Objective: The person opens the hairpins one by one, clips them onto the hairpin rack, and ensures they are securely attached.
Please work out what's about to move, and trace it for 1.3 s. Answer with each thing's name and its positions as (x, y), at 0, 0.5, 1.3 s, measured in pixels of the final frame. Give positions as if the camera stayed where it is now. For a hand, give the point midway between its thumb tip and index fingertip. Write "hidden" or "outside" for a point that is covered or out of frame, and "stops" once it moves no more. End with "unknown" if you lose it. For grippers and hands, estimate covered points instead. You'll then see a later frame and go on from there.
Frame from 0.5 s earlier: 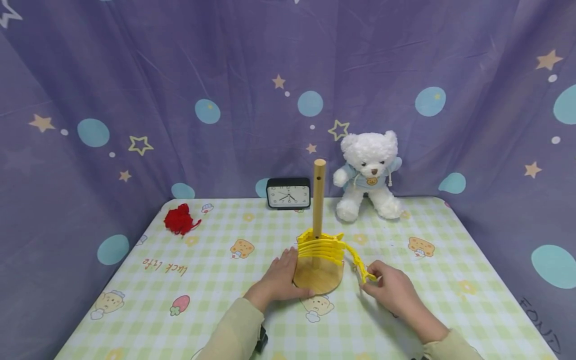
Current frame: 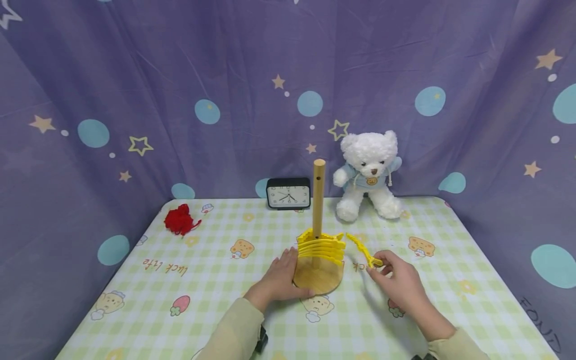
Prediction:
yellow hair clip: (363, 249) (370, 227) hidden
right hand: (363, 263) (380, 238) unknown

